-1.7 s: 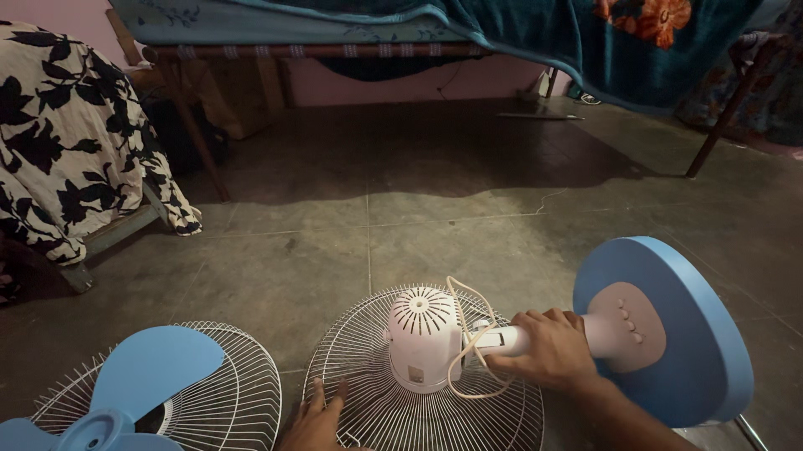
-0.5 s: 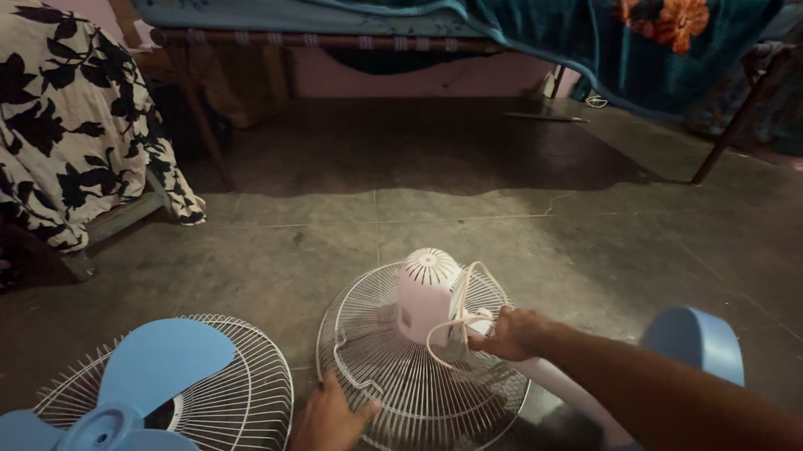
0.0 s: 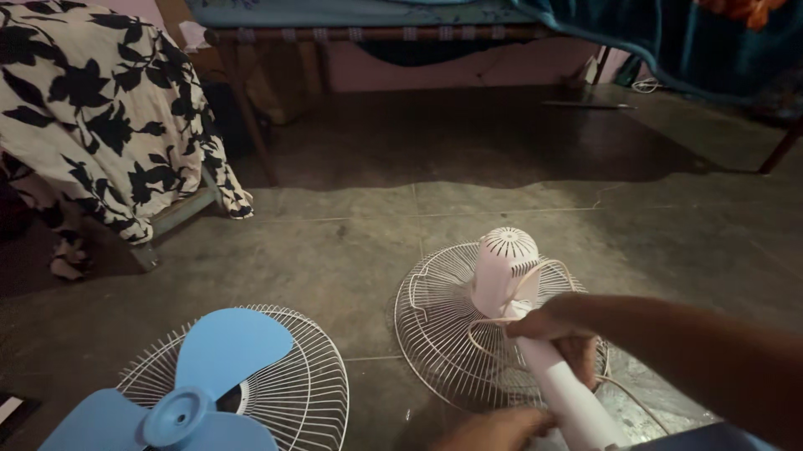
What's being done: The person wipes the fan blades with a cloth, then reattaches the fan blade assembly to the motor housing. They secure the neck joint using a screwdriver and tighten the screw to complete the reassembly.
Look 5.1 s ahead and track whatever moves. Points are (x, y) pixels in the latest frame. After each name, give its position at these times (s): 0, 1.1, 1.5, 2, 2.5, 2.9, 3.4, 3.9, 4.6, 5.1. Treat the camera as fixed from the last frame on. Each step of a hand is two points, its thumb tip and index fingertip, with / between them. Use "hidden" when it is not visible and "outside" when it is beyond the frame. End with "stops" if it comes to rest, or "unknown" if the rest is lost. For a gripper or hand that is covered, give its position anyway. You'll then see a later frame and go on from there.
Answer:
blue and white table fan body with rear grille: (527, 341) (545, 339) (549, 342) (567, 345) (536, 358) (502, 359) (522, 359) stops
cream power cord: (514, 307) (514, 307) (514, 307) (514, 307) (521, 318) (485, 289) (519, 254) (407, 228) (424, 289) (440, 288)
left hand: (540, 437)/(558, 419) (394, 253)/(393, 243) (507, 356)/(506, 314) (488, 365)/(481, 339) (447, 385)/(452, 336) (437, 373)/(437, 339) (511, 331)/(467, 292) (402, 274)/(389, 250) outside/(427, 444) (391, 425)/(391, 425)
right hand: (508, 334)/(541, 358) (528, 307)/(500, 333) (539, 329)/(517, 360) (565, 403)/(573, 359) (567, 323)/(574, 313) (475, 246)/(465, 199) (535, 236)/(526, 231) (513, 274)/(508, 225) outside/(587, 410) outside/(563, 413)

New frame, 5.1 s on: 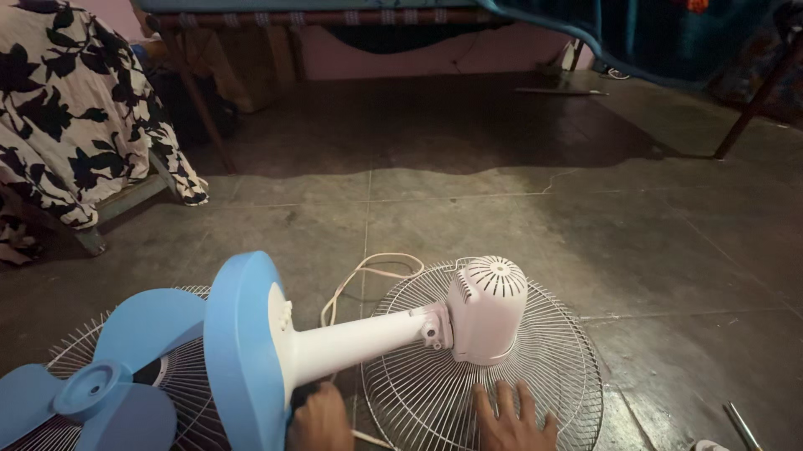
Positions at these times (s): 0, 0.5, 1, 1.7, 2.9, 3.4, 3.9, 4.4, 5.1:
blue and white table fan body with rear grille: (404, 330) (404, 330) (409, 320) (412, 331) (369, 310) (389, 323) (383, 323) (389, 321) (399, 340)
green and yellow screwdriver: (744, 428) (744, 428) (744, 428) (744, 428) (744, 428) (743, 428) (743, 427) (557, 380) (444, 403)
cream power cord: (364, 269) (342, 278) stops
left hand: (326, 400)/(328, 400) (370, 440)/(370, 423) (319, 404)/(311, 402) (352, 346)/(350, 317) (336, 364)/(346, 303) (365, 363)/(355, 304) (375, 364)/(362, 301) (406, 347)/(383, 305) (413, 354)/(416, 315)
right hand: (475, 422)/(479, 386) (496, 421)/(509, 378) (460, 450)/(509, 381) (514, 413)/(510, 400) (459, 345)/(484, 301) (647, 381)/(666, 385) (717, 429)/(749, 446) (560, 391)/(570, 390) (445, 407)/(458, 403)

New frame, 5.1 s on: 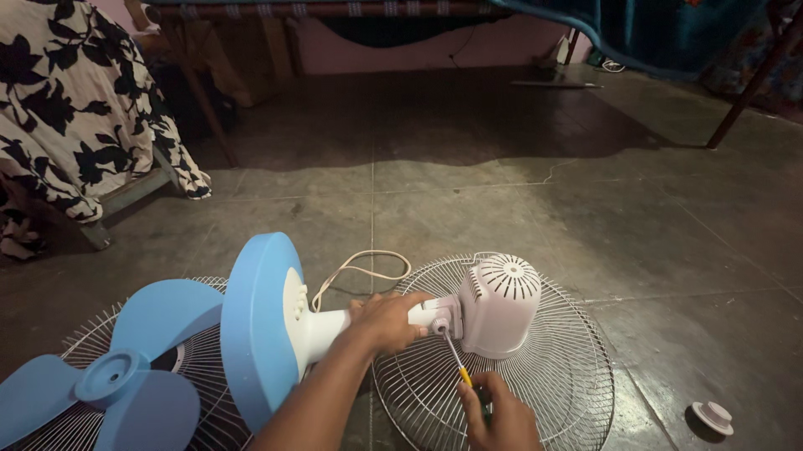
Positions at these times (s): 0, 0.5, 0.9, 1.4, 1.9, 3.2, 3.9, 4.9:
right hand: (459, 385)/(471, 381) (460, 406)/(466, 374) (459, 396)/(468, 370) (462, 391)/(473, 374) (465, 397)/(470, 369) (452, 377)/(456, 399) (477, 369)/(452, 390) (450, 383)/(457, 388)

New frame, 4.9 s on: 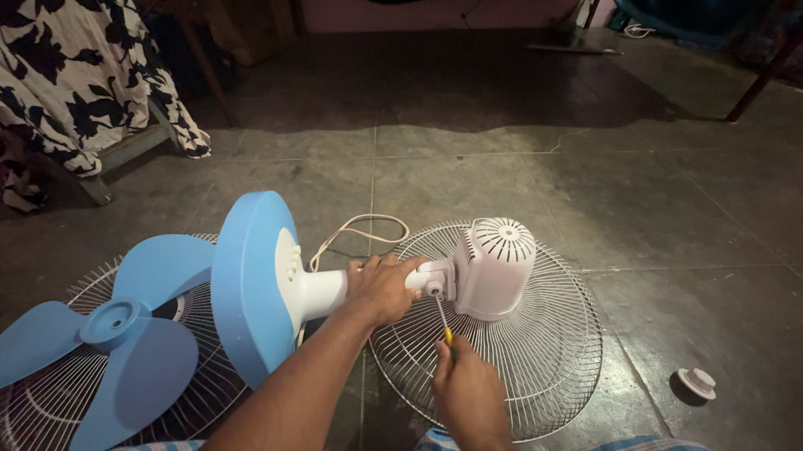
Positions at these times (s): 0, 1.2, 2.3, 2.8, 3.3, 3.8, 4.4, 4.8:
left hand: (421, 296)/(425, 262) (424, 297)/(427, 262) (422, 300)/(426, 261) (422, 297)/(425, 259) (428, 292)/(426, 261) (424, 290)/(426, 257) (429, 270)/(425, 259) (428, 271)/(423, 257)
right hand: (441, 346)/(449, 352) (460, 332)/(436, 344) (469, 335)/(446, 338) (448, 344)/(457, 339) (466, 335)/(446, 343) (447, 338)/(458, 340) (468, 340)/(453, 352) (473, 335)/(454, 348)

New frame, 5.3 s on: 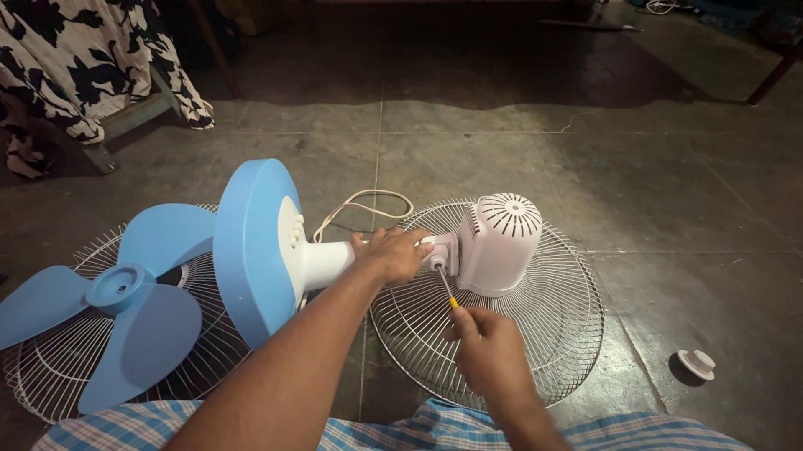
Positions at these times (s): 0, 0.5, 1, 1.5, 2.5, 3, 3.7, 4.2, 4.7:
green and yellow screwdriver: (454, 304) (462, 315) (456, 311) (461, 316) (453, 308) (467, 316) (457, 310) (458, 317) (458, 318)
right hand: (461, 311)/(454, 318) (473, 306)/(447, 310) (444, 310)/(455, 306) (470, 308)/(451, 314) (452, 314)/(447, 326) (479, 312)/(451, 315) (466, 312)/(465, 322) stops

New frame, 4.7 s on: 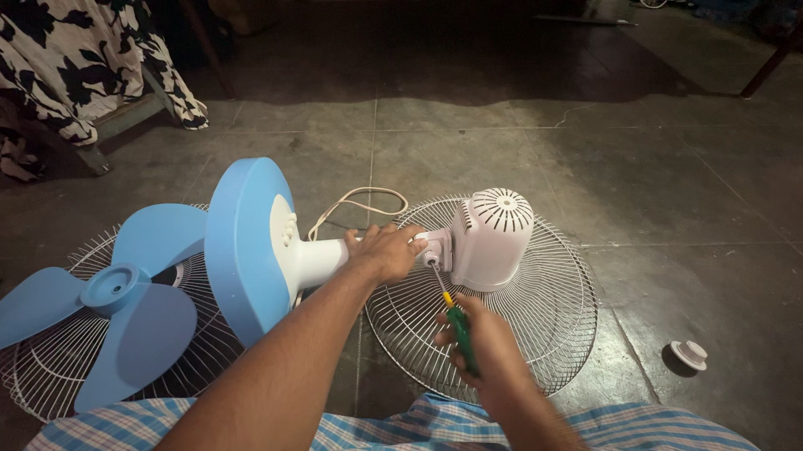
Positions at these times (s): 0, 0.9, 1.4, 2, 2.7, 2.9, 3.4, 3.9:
right hand: (463, 299)/(441, 323) (468, 302)/(440, 307) (444, 313)/(453, 299) (459, 300)/(443, 314) (464, 300)/(442, 301) (460, 302)/(439, 305) (467, 301)/(443, 318) (449, 304)/(445, 324)

